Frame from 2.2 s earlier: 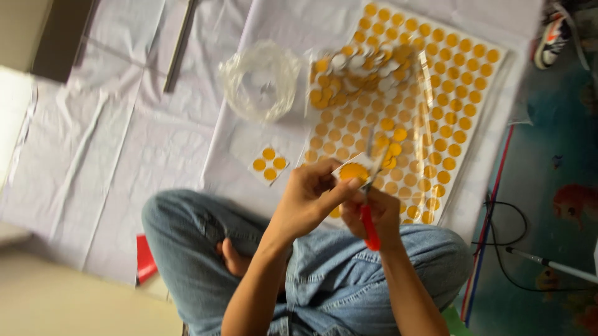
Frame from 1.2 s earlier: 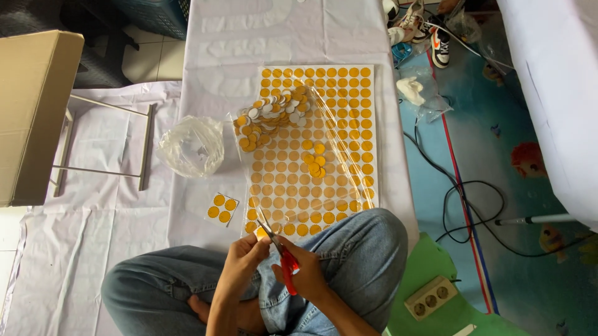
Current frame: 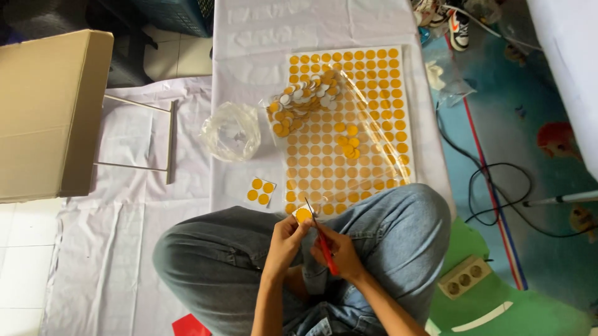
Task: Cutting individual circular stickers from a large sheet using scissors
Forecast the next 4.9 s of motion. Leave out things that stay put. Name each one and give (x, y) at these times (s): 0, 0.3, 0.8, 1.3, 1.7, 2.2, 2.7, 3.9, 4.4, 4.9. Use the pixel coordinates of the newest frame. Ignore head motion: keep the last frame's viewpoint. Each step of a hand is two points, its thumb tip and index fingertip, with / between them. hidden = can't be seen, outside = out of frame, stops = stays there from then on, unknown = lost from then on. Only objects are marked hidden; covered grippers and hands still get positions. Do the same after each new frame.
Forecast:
red-handled scissors: (320, 233) (317, 243) (307, 252) (305, 258) (310, 259) (314, 263) stops
single yellow sticker on white backing: (303, 215) (300, 218) (280, 224) (277, 231) (280, 232) (280, 234) (277, 233) (279, 231) stops
left hand: (309, 220)/(313, 225) (305, 224)/(309, 228) (283, 226)/(289, 241) (279, 230)/(281, 251) (281, 230)/(285, 254) (281, 233)/(289, 254) (279, 231)/(287, 254) (281, 231)/(288, 253) (284, 233)/(290, 254) (266, 226)/(269, 243)
right hand: (312, 249)/(310, 221) (307, 263)/(301, 237) (294, 285)/(294, 253) (291, 288)/(298, 268) (294, 289)/(308, 273) (298, 290)/(308, 273) (299, 288)/(303, 269) (300, 287)/(307, 272) (300, 290)/(312, 277) (299, 289)/(317, 282)

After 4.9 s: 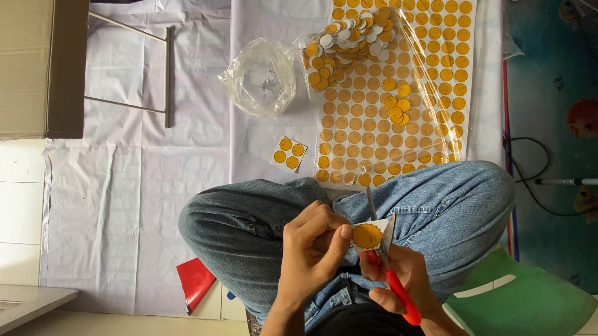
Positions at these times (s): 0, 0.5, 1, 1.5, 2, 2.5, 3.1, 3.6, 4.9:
red-handled scissors: (384, 259) (387, 262) (390, 261) (391, 259) (389, 258) (382, 260) (374, 250) (346, 247) (321, 236)
single yellow sticker on white backing: (366, 235) (370, 240) (373, 240) (374, 239) (375, 238) (367, 237) (351, 229) (326, 229) (310, 206)
left hand: (348, 224)/(344, 241) (351, 232)/(346, 250) (353, 232)/(346, 251) (355, 232)/(347, 251) (356, 230)/(350, 249) (347, 221)/(343, 238) (365, 233)/(350, 242) (342, 234)/(333, 236) (254, 231)/(275, 244)
right hand: (369, 290)/(381, 278) (370, 292)/(383, 282) (371, 290)/(385, 281) (371, 289)/(384, 280) (369, 284)/(387, 280) (366, 287)/(376, 283) (356, 265)/(368, 227) (338, 269)/(337, 234) (303, 257)/(300, 232)

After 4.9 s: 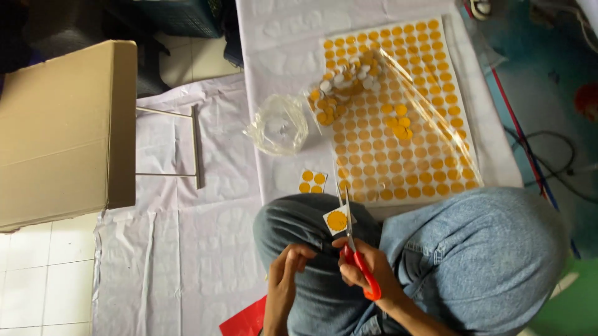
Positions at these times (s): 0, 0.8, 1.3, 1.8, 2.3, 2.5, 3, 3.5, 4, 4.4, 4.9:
red-handled scissors: (353, 246) (429, 210) (425, 196) (430, 180) (401, 155) (403, 167) (414, 174) (415, 174) (414, 177) (417, 172) (418, 173)
single yellow sticker on white backing: (337, 220) (418, 187) (414, 176) (417, 159) (383, 137) (385, 151) (399, 155) stops
left hand: (292, 248)/(313, 259) (312, 166)/(275, 173) (325, 165)/(295, 172) (319, 157)/(293, 157) (336, 166)/(351, 152) (370, 171)/(384, 168) (399, 155)/(394, 177) (401, 156)/(406, 187) (398, 159)/(386, 184) (398, 158)/(396, 183) (397, 160)/(382, 181)
right hand: (341, 268)/(334, 247) (418, 228)/(408, 210) (413, 215)/(404, 199) (419, 199)/(408, 186) (393, 179)/(384, 165) (395, 198)/(385, 185) (411, 198)/(394, 186) (422, 199)/(394, 182) (420, 201)/(393, 182) (424, 194)/(389, 174) (428, 197)/(390, 175)

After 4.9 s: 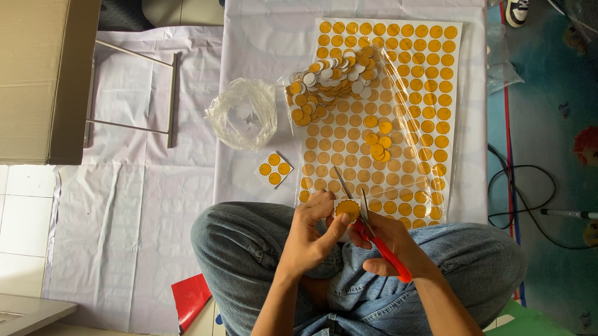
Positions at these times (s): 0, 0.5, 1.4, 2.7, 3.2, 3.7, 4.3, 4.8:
red-handled scissors: (368, 229) (368, 229) (368, 227) (370, 224) (362, 220) (344, 195) (364, 230) (362, 259)
single yellow sticker on white backing: (348, 210) (346, 210) (350, 208) (356, 206) (345, 201) (330, 174) (358, 204) (358, 232)
left hand: (346, 214)/(325, 230) (345, 212)/(326, 229) (348, 210)/(332, 229) (357, 211)/(359, 230) (344, 205)/(335, 227) (304, 203)/(298, 197) (308, 206)/(304, 210) (335, 205)/(326, 205)
right hand: (367, 266)/(342, 217) (367, 265)/(344, 224) (363, 261)/(347, 228) (358, 253)/(358, 235) (347, 246)/(348, 233) (330, 207)/(334, 205) (346, 238)/(349, 221) (347, 272)/(347, 249)

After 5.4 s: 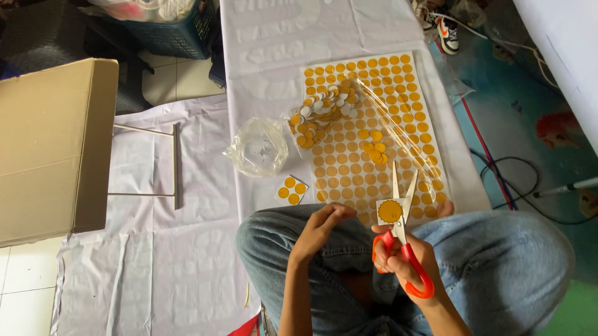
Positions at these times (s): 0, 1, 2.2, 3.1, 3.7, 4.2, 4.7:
red-handled scissors: (400, 234) (410, 240) (353, 225) (391, 248) (391, 251) (396, 252) (402, 254)
single yellow sticker on white backing: (390, 211) (401, 215) (343, 207) (379, 220) (375, 226) (376, 230) (381, 229)
left hand: (342, 210)/(354, 213) (302, 286)/(301, 285) (337, 202)/(345, 203) (378, 222)/(366, 244) (373, 227)/(359, 257) (374, 229)/(365, 257) (380, 228)/(369, 252)
right hand: (390, 259)/(372, 228) (402, 266)/(378, 236) (344, 241)/(343, 227) (375, 268)/(370, 244) (387, 280)/(366, 253) (392, 280)/(372, 262) (402, 281)/(376, 259)

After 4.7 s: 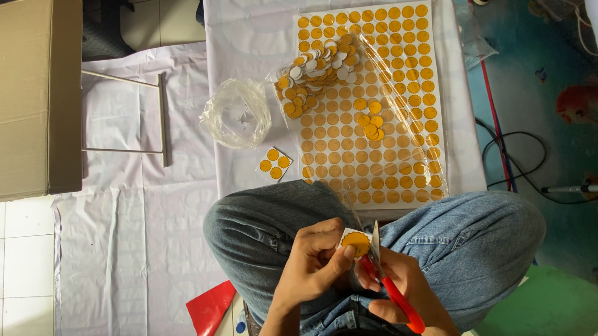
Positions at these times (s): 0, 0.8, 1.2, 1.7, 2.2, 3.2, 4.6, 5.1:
red-handled scissors: (377, 267) (379, 262) (379, 259) (383, 257) stops
single yellow sticker on white backing: (355, 244) (355, 238) (355, 234) (361, 232) stops
left hand: (353, 246)/(339, 267) (353, 239)/(342, 258) (354, 237)/(345, 254) (359, 233)/(348, 253) (359, 232)/(347, 252) (364, 231)/(364, 258) stops
right hand: (371, 303)/(350, 265) (372, 298)/(358, 268) (373, 294)/(364, 270) (375, 291)/(367, 268) (376, 289)/(365, 267) (372, 286)/(364, 264) (370, 284)/(362, 264) (376, 288)/(370, 272)

